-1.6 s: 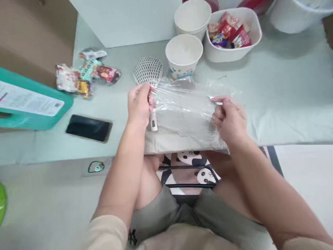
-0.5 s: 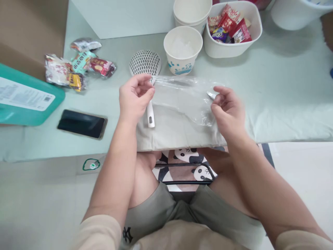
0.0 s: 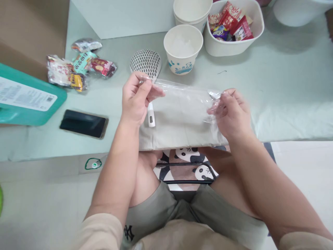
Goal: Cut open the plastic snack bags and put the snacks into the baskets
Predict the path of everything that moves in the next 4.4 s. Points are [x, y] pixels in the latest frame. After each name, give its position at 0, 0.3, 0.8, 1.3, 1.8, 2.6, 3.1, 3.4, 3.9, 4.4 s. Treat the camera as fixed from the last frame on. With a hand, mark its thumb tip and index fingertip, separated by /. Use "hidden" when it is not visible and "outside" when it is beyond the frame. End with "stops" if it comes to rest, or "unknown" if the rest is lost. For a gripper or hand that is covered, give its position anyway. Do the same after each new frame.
clear plastic wrap: [183, 99] [179, 105] [186, 97] [188, 91] [186, 97] [174, 106] [172, 115] [183, 121] [204, 119] [205, 110]
left hand: [153, 80]/[149, 83] [148, 70]/[145, 80] [166, 88]/[156, 80] [160, 83]/[155, 84] [164, 87]/[162, 90] [163, 92]/[149, 70] [165, 91]/[152, 65] [172, 96]/[174, 80] [205, 125]/[200, 125] [199, 127]/[187, 133]
right hand: [222, 90]/[220, 100] [199, 109]/[204, 103] [210, 96]/[216, 95] [208, 100]/[219, 101] [209, 99]/[211, 97] [189, 127]/[188, 118] [179, 154]/[169, 154] [187, 145]/[168, 139] [214, 121]/[186, 120] [215, 101]/[205, 94]

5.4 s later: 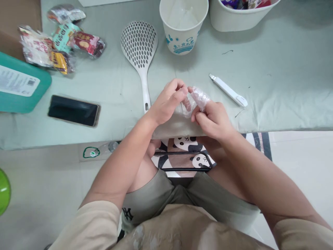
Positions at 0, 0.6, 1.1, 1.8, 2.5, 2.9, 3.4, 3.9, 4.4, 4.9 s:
clear plastic wrap: [195, 100] [198, 91] [195, 96] [192, 103] [184, 91] [189, 97] [196, 94] [199, 95] [198, 94] [188, 92]
left hand: [191, 83]/[190, 101] [201, 103]/[198, 81] [199, 97]/[186, 111] [194, 111]/[200, 99] [188, 98]/[189, 87] [198, 104]/[196, 95] [197, 94]/[193, 92] [198, 94]/[196, 99] [203, 99]/[193, 99] [193, 95]/[185, 87]
right hand: [197, 116]/[194, 120] [192, 111]/[185, 96] [196, 112]/[192, 111] [190, 117]/[190, 122] [201, 98]/[206, 96] [191, 101]/[194, 100] [200, 90]/[200, 93] [193, 94]/[198, 94] [192, 94]/[193, 92] [188, 90]/[191, 96]

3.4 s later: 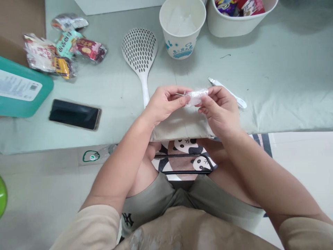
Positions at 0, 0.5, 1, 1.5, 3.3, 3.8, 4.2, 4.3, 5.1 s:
clear plastic wrap: [196, 97] [199, 98] [198, 97] [189, 95] hidden hidden hidden hidden hidden
brown and red snack packets: [90, 49] [90, 49] [90, 49] [90, 49] [90, 49] [90, 49] [90, 49] [90, 49] [102, 55]
clear plastic wrap: [90, 49] [90, 49] [90, 49] [90, 49] [90, 49] [90, 49] [90, 49] [90, 49] [102, 55]
left hand: [197, 97]/[193, 95] [198, 97]/[196, 102] [203, 102]/[193, 102] [193, 98]/[185, 90] unknown
right hand: [200, 93]/[200, 95] [193, 97]/[198, 96] [192, 97]/[194, 95] [188, 93]/[191, 99] unknown

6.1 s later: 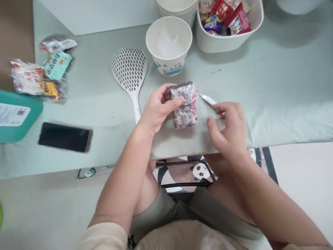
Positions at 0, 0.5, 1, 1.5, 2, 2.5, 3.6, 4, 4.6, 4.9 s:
white utility knife: [212, 103] [216, 112] [192, 122] [191, 124] [183, 124] [172, 132] [165, 138] [165, 138] [208, 110] [217, 119]
brown and red snack packets: [184, 105] [170, 108] [178, 109] [184, 107] [176, 103] [163, 95] [150, 93] [138, 91] [170, 103] [177, 107]
clear plastic wrap: [184, 105] [170, 108] [178, 109] [184, 107] [177, 101] [165, 95] [150, 93] [138, 91] [171, 103] [178, 107]
left hand: [188, 100]/[181, 92] [176, 94]/[174, 95] [176, 93]/[181, 90] [184, 95]/[187, 90] [173, 89]/[180, 86] [145, 79]/[162, 82] [123, 76]/[152, 79] [111, 79]/[137, 77] [162, 87]/[171, 84] [173, 94]/[181, 88]
right hand: [210, 119]/[210, 109] [214, 117]/[214, 108] [192, 114]/[186, 126] [189, 117]/[184, 127] [181, 121]/[179, 129] [169, 129]/[170, 137] [164, 135]/[166, 143] [165, 136]/[165, 144] [197, 111]/[199, 103] [184, 123]/[184, 114]

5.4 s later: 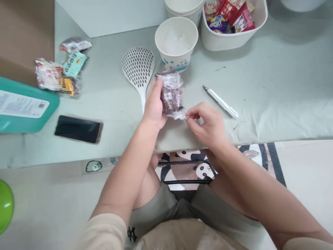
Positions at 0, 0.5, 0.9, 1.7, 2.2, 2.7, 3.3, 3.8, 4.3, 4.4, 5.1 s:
brown and red snack packets: [171, 93] [176, 104] [179, 114] [174, 121] [172, 100] [187, 91] [183, 92] [183, 95] [181, 98] [181, 99] [167, 92]
clear plastic wrap: [173, 99] [175, 112] [177, 120] [171, 125] [173, 103] [187, 93] [184, 92] [185, 92] [183, 96] [184, 96] [180, 100]
left hand: [159, 72]/[171, 73] [179, 100]/[180, 87] [185, 121]/[191, 100] [176, 131]/[186, 111] [171, 105]/[175, 86] [174, 96]/[173, 94] [179, 93]/[179, 90] [187, 102]/[177, 93] [185, 104]/[175, 95] [185, 106]/[177, 94] [162, 93]/[165, 91]
right hand: [188, 118]/[185, 120] [190, 112]/[189, 106] [199, 103]/[197, 104] [190, 98]/[192, 106] [173, 107]/[180, 105] [187, 95]/[194, 91] [193, 91]/[196, 94] [184, 98]/[190, 101] [183, 100]/[187, 108] [184, 99]/[189, 109] [202, 87]/[204, 91]

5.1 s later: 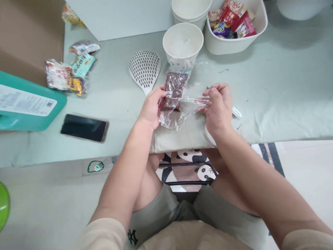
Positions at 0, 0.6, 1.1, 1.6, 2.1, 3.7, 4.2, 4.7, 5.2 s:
brown and red snack packets: [173, 92] [181, 97] [181, 100] [194, 97] [203, 96] [204, 102] [224, 96] [212, 98] [212, 98]
clear plastic wrap: [186, 99] [194, 106] [193, 108] [202, 99] [216, 83] [184, 99] [186, 109] [185, 116] [180, 112]
left hand: [168, 92]/[171, 91] [175, 97]/[180, 95] [173, 100]/[180, 98] [184, 98]/[188, 87] [206, 115]/[198, 85] [152, 73]/[161, 90] [165, 82]/[169, 91] [175, 84]/[178, 95] [158, 87]/[164, 94]
right hand: [208, 86]/[209, 91] [206, 94]/[213, 94] [216, 104]/[226, 99] [194, 112]/[198, 104] [196, 101]/[206, 93] [197, 107]/[199, 101] [225, 98]/[214, 97] [211, 99]/[206, 97] [211, 100]/[210, 98]

